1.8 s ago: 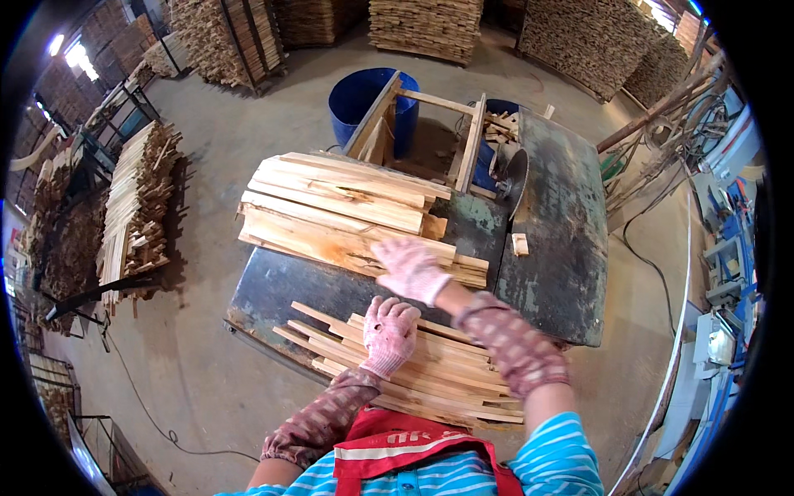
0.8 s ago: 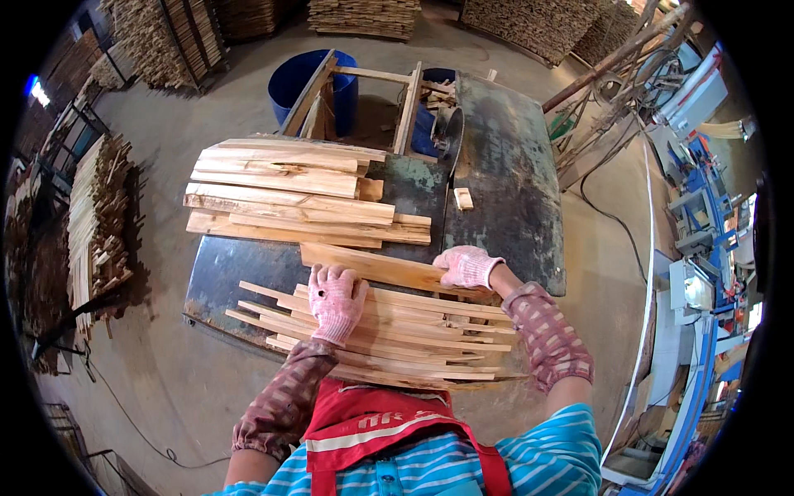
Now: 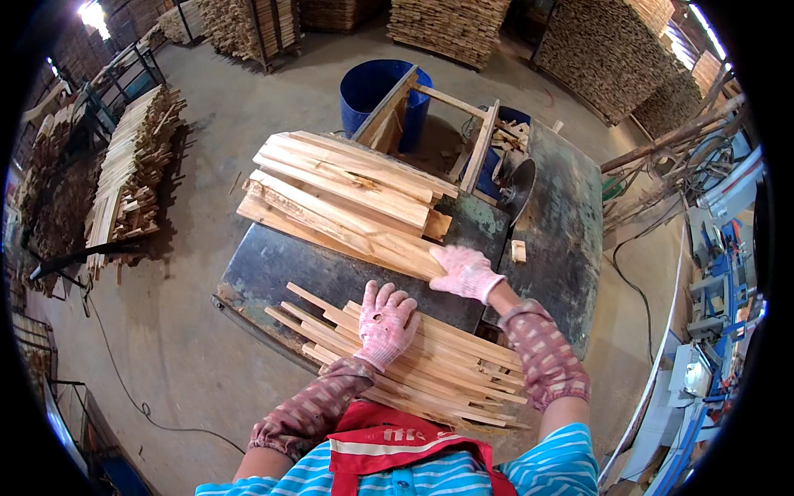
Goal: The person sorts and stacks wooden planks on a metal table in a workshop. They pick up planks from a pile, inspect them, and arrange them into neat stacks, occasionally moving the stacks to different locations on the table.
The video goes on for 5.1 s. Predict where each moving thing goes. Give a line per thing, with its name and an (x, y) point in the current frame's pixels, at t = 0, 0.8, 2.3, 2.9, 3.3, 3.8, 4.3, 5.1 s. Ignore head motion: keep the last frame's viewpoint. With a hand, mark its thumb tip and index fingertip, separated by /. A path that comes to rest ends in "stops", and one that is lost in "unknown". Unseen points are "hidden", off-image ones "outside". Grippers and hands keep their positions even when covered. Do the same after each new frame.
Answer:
pointed wooden plank: (345, 223) (405, 280) (431, 314) (431, 314) hidden hidden hidden hidden
wide wooden plank: (372, 246) (372, 246) (472, 303) (476, 319) (454, 319) hidden hidden hidden
long knotty wooden plank: (316, 233) (316, 233) (316, 233) (316, 233) (387, 254) (403, 257) (428, 279) (434, 304)
left hand: (414, 316)/(414, 305) (415, 301)/(406, 292) (415, 295)/(406, 294) (413, 296)/(411, 272) (420, 295)/(415, 292) (417, 288)/(408, 287) (414, 289)/(406, 258) (421, 291)/(420, 285)
right hand: (431, 284)/(436, 256) (477, 318)/(477, 309) (510, 340)/(520, 294) (526, 341)/(522, 333) (477, 310)/(483, 272) (496, 292)/(483, 294) (525, 331)/(518, 324) (420, 225)/(423, 198)

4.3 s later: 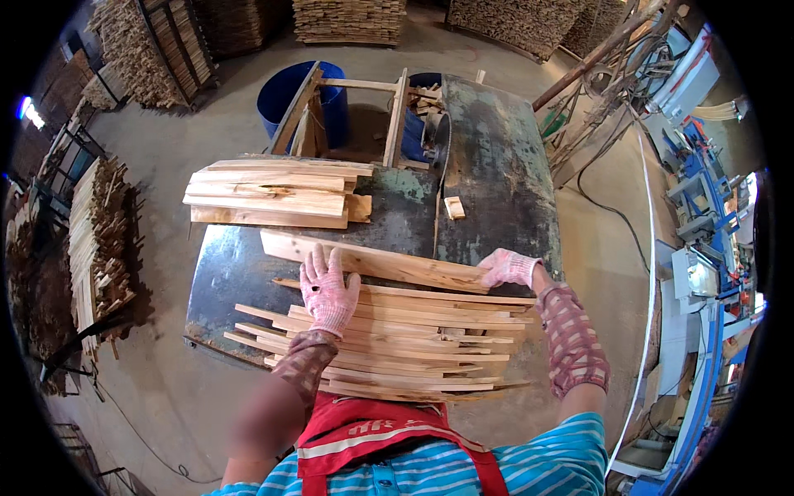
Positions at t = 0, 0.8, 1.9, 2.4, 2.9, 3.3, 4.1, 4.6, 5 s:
long knotty wooden plank: (376, 263) (391, 285) (391, 285) hidden hidden hidden hidden hidden hidden
brown wooden plank: (270, 196) (267, 201) (397, 266) (375, 275) (375, 275) hidden hidden hidden hidden
pale wooden plank: hidden hidden (263, 209) (263, 209) (264, 217) (363, 262) (362, 267) hidden hidden
knotty wooden plank: hidden hidden (258, 223) (258, 223) (258, 223) (258, 223) (264, 221) (359, 243) (357, 247)
left hand: (353, 277)/(335, 250) (357, 277)/(354, 272) (356, 270)/(346, 268) (351, 269)/(352, 260) (354, 274)/(356, 266) (358, 271)/(348, 260) (362, 272)/(357, 262) (359, 261)/(351, 265) (361, 263)/(350, 256)
right hand: (483, 286)/(476, 280) (337, 214)/(335, 187) (441, 269)/(431, 259) (404, 258)/(402, 243) (345, 236)/(335, 206) (446, 272)/(439, 268) (341, 245)/(335, 219) (453, 257)/(451, 243) (430, 260)/(432, 234)

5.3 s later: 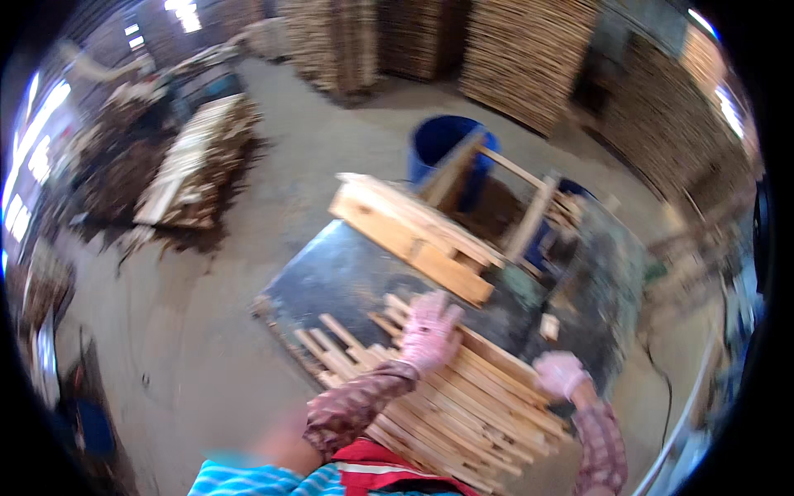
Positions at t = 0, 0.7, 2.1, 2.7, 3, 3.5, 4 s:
broad wooden plank: (409, 250) (423, 250) (474, 326) (461, 323) hidden hidden hidden
short pale wooden plank: (397, 223) (397, 223) (397, 223) (411, 223) (400, 222) (396, 213) (482, 303)
left hand: (460, 335)/(460, 312) (467, 333)/(459, 333) (463, 328)/(467, 302) (476, 333)/(464, 332) stops
right hand: (540, 382)/(546, 378) (468, 307)/(483, 270) (545, 382)/(546, 378) (469, 260)/(476, 234) (437, 270)/(440, 242) (437, 257)/(437, 250) (522, 324)/(515, 318)

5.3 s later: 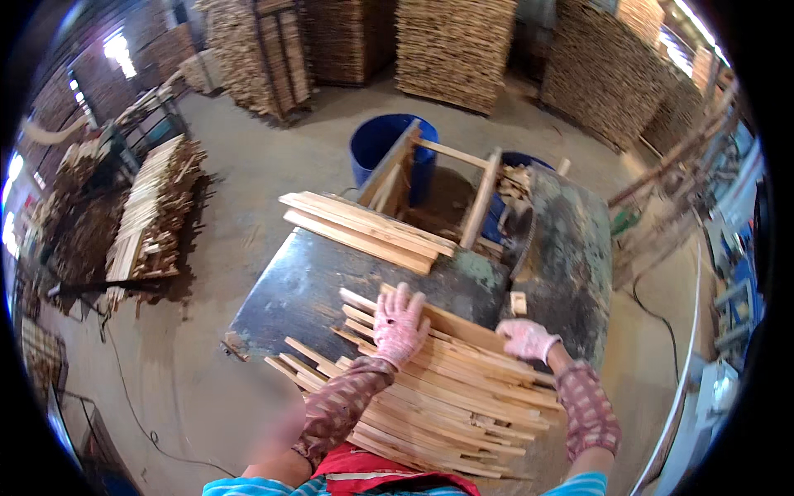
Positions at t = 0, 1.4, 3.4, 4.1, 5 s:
light wooden plank: (366, 222) (395, 247) (446, 327) hidden hidden
long pale wooden plank: hidden hidden (407, 259) (421, 269) (449, 305)
left hand: (424, 320)/(420, 296) (430, 319)/(422, 316) (429, 317)/(429, 311) (424, 313)/(424, 307) (432, 305)/(430, 292)
right hand: (504, 344)/(500, 335) (461, 291)/(471, 261) (479, 304)/(483, 277) (487, 316)/(476, 298) (501, 316)/(501, 311)

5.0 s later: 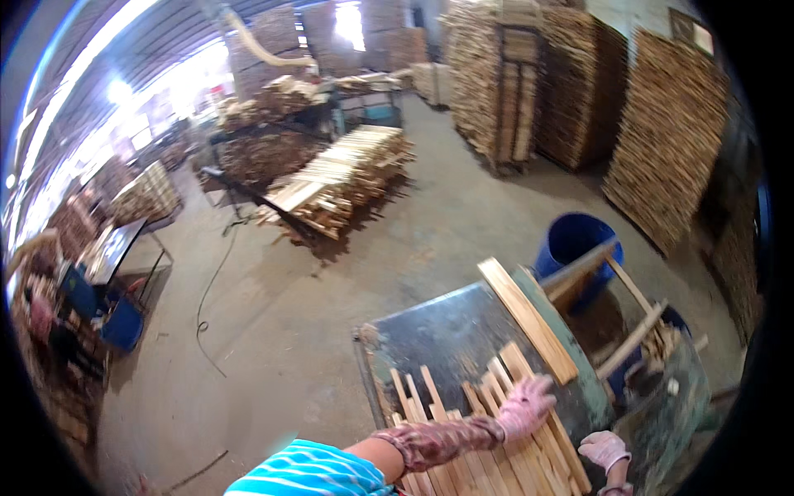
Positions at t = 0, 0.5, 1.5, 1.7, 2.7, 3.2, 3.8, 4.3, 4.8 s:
bundle of wooden planks: (484, 459) (484, 459) (484, 459) (484, 459) (484, 459) (495, 484) (486, 466) (498, 463) (502, 477)
smooth wooden plank: (528, 320) (515, 315) (594, 396) (588, 397) (580, 441) (549, 441) hidden hidden hidden
left hand: (541, 409)/(548, 397) (543, 409)/(545, 400) (531, 400)/(533, 397) (531, 400)/(532, 397) (525, 388)/(537, 373) (525, 396)/(527, 390) (531, 398)/(529, 393) (540, 388)/(535, 381) (538, 393)/(535, 387)
right hand: (580, 447)/(581, 443) (547, 374)/(568, 353) (608, 423)/(591, 428) (597, 427)/(585, 432) (584, 480)/(582, 470) unknown

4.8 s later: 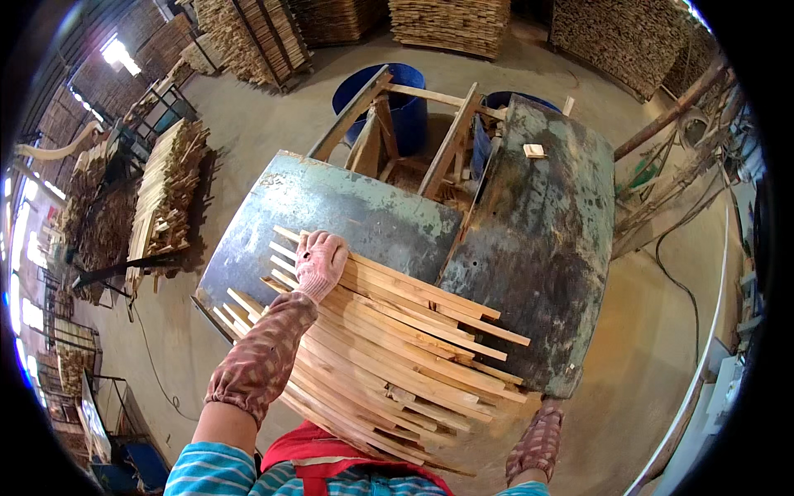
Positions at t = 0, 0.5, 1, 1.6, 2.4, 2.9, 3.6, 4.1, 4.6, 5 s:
bundle of wooden planks: (372, 347) (376, 349) (378, 343) (383, 339) (391, 336) (395, 328) (394, 331) (395, 327) (389, 328) (383, 317)
left hand: (344, 250)/(340, 246) (344, 248)/(340, 244) (362, 259)/(355, 245) (359, 256)/(355, 244) (360, 251)/(358, 237) (361, 249)/(360, 235) (357, 253)/(356, 235) (360, 251)/(361, 233) (360, 245)/(362, 227) (361, 244)/(362, 227)
right hand: (567, 351)/(573, 347) (503, 426)/(506, 427) (322, 418)/(320, 412) (299, 385)/(307, 378) (313, 372)/(314, 368) (311, 365)/(331, 359) (319, 372)/(334, 375) (325, 371)/(337, 369) (318, 368)/(341, 366) (318, 366)/(342, 363)

